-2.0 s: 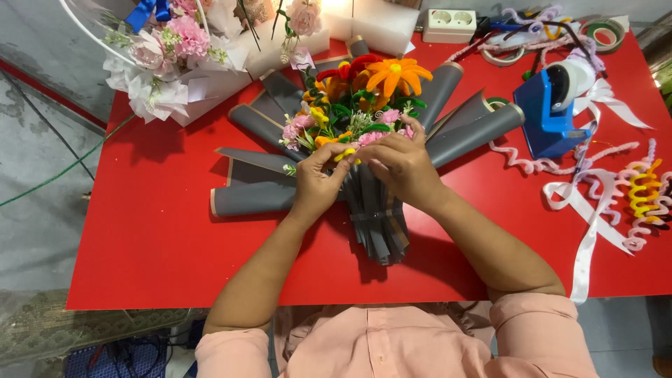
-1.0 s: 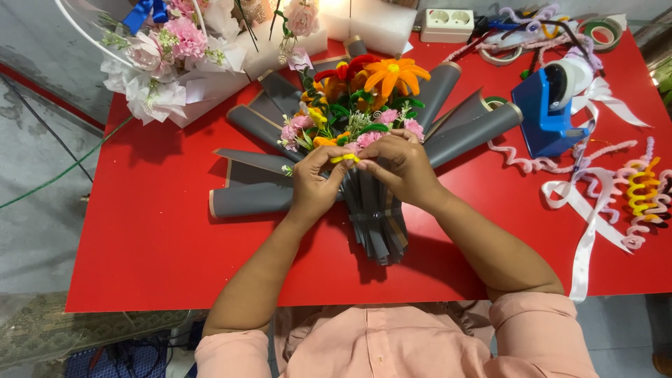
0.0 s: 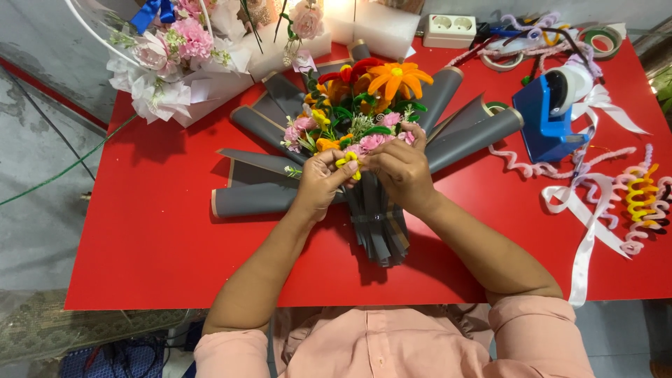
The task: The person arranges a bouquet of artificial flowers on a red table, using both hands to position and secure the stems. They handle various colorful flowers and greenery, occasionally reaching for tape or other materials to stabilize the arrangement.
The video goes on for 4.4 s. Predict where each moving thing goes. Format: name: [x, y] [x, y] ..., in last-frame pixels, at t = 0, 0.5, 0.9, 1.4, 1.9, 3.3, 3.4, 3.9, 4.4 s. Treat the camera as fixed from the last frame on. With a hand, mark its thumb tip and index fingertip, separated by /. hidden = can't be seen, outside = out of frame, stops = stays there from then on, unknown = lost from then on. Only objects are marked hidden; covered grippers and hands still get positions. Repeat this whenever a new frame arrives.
left hand: [357, 162]/[354, 160] [359, 166]/[360, 155] [352, 166]/[360, 161] [346, 156]/[348, 146] [357, 157]/[361, 149] [355, 160]/[356, 159] [356, 161]/[356, 158] [354, 158]/[356, 150] [356, 164]/[351, 148]
right hand: [360, 164]/[364, 165] [362, 160]/[367, 158] [362, 165]/[361, 166] [360, 160]/[358, 149] [357, 160]/[359, 148] [362, 159]/[364, 162] [362, 160]/[364, 163] [365, 158]/[364, 156] [363, 157]/[364, 145]

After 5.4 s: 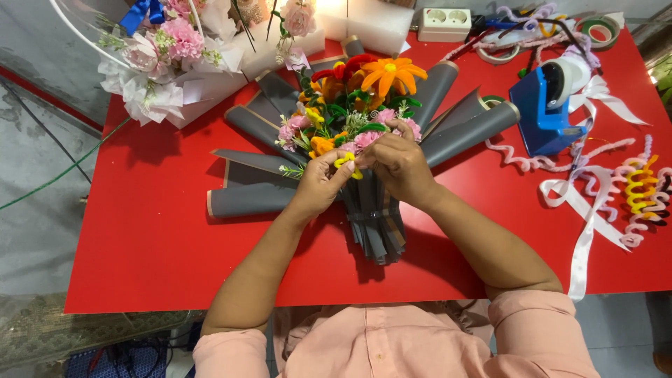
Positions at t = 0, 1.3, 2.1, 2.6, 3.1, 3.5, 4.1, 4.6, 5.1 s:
left hand: [354, 161]/[358, 160] [346, 153]/[345, 142] [350, 158]/[345, 140] [351, 160]/[343, 143] [355, 162]/[353, 151] [354, 163]/[355, 157] [356, 165]/[358, 161] [354, 162]/[351, 154] [354, 161]/[355, 152]
right hand: [357, 161]/[363, 165] [357, 161]/[360, 162] [355, 160]/[353, 157] [358, 162]/[360, 167] [360, 154]/[354, 154] [359, 157]/[358, 158] [360, 157]/[362, 162] [360, 154]/[354, 150] [360, 155]/[363, 159]

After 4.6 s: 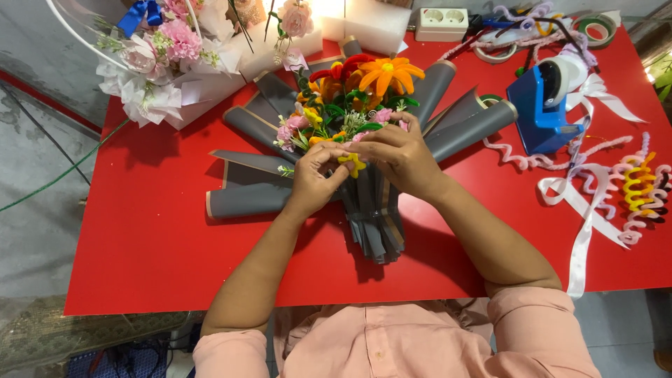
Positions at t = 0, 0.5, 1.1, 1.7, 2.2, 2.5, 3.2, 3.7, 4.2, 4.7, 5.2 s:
small yellow pipe-cleaner flower: [353, 163] [346, 158] [347, 151] [354, 161] [358, 170] [351, 159] [345, 155] [346, 152] [346, 149] [349, 154] [347, 157]
left hand: [352, 162]/[349, 154] [352, 160]/[353, 151] [336, 152]/[343, 138] [351, 165]/[350, 152] [359, 167]/[358, 164] [348, 161]/[343, 159] [344, 159]/[339, 158] [344, 156]/[341, 154] [342, 154]/[339, 150] [349, 162]/[343, 161] [347, 164]/[336, 153]
right hand: [358, 154]/[352, 149] [358, 154]/[361, 158] [358, 149]/[359, 143] [352, 161]/[352, 147] [356, 171]/[359, 161] [351, 162]/[351, 145] [350, 161]/[352, 161] [351, 156]/[353, 155] [356, 154]/[358, 137] [355, 157]/[360, 158] [353, 162]/[356, 160]

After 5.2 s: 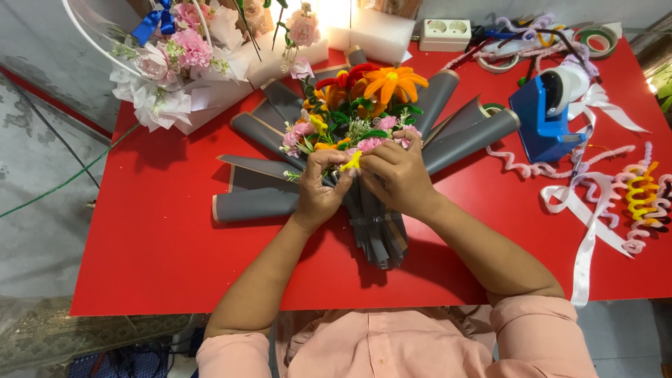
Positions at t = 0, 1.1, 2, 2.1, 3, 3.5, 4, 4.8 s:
small yellow pipe-cleaner flower: [352, 163] [262, 131] [267, 132] [266, 131] [266, 131] [272, 133] [272, 127] [310, 122]
wire stem with orange bud and green leaf: hidden outside outside outside outside outside outside [313, 149]
left hand: [352, 169]/[342, 159] [254, 136]/[252, 116] [260, 134]/[260, 120] [260, 133]/[259, 119] [260, 133]/[258, 120] [265, 134]/[263, 121] [264, 130]/[261, 118] [293, 125]/[299, 115]
right hand: [358, 168]/[361, 166] [316, 19]/[308, 8] [312, 1]/[304, 8] outside [313, 13]/[310, 13] outside outside [326, 216]/[326, 210]

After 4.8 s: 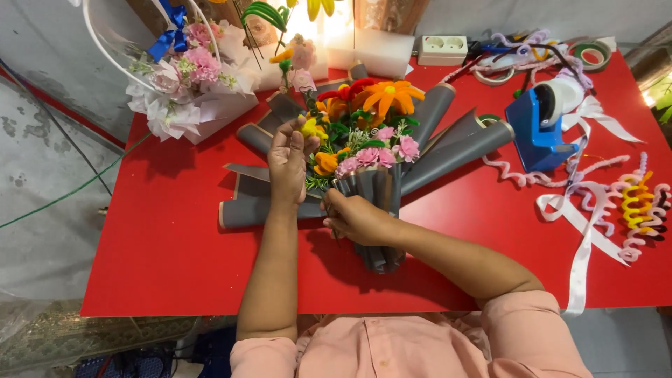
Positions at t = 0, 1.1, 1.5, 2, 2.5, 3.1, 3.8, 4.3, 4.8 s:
small yellow pipe-cleaner flower: [312, 129] [351, 166] [355, 154] [353, 163] [360, 153] [349, 157] [355, 152] [349, 156] [308, 139]
wire stem with orange bud and green leaf: [313, 155] [329, 180] [322, 181] [332, 181] [342, 197] [337, 203] [328, 205] [328, 202] [306, 198]
left hand: [294, 131]/[302, 122] [341, 155]/[354, 152] [337, 156]/[348, 149] [340, 158]/[350, 145] [351, 168]/[352, 148] [351, 166]/[348, 160] [340, 154]/[340, 143] [344, 156]/[328, 132] [308, 137]/[276, 115]
right hand: [324, 220]/[326, 214] [360, 162]/[357, 154] [365, 142]/[362, 140] [361, 157]/[363, 154] [367, 145]/[366, 145] [358, 157]/[363, 156] [360, 161]/[360, 151] [357, 156]/[352, 153] [357, 160]/[354, 144]

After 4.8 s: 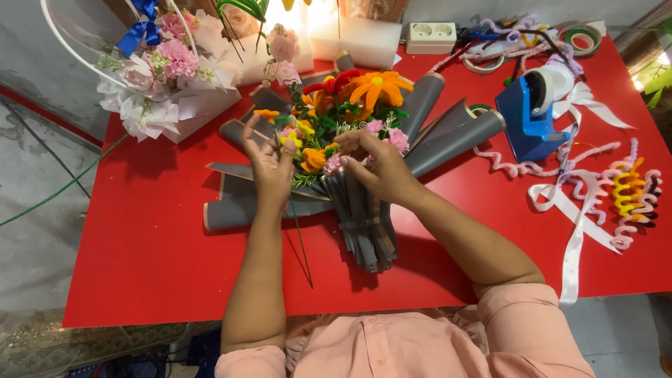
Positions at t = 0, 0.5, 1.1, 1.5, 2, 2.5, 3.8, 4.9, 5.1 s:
small yellow pipe-cleaner flower: [290, 139] [287, 138] [291, 138] [291, 139] [291, 140] [296, 140] [270, 132] stops
tangle of lilac, yellow and brown pipe cleaners: [522, 38] [522, 38] [513, 32] [508, 24] [518, 16] [495, 51] [458, 82] stops
left hand: [290, 137]/[255, 116] [288, 141]/[285, 130] [291, 141]/[292, 133] [291, 141]/[291, 135] [290, 142]/[290, 137] [294, 142]/[294, 142] [258, 135]/[262, 133] [261, 134]/[266, 134] [263, 135]/[268, 133]
right hand: [341, 158]/[337, 142] [408, 93]/[407, 86] [533, 57]/[522, 58] [501, 25]/[510, 30] outside/[517, 5] [506, 45]/[500, 37] [511, 47]/[501, 38] [547, 46]/[535, 35] [541, 49]/[536, 40]

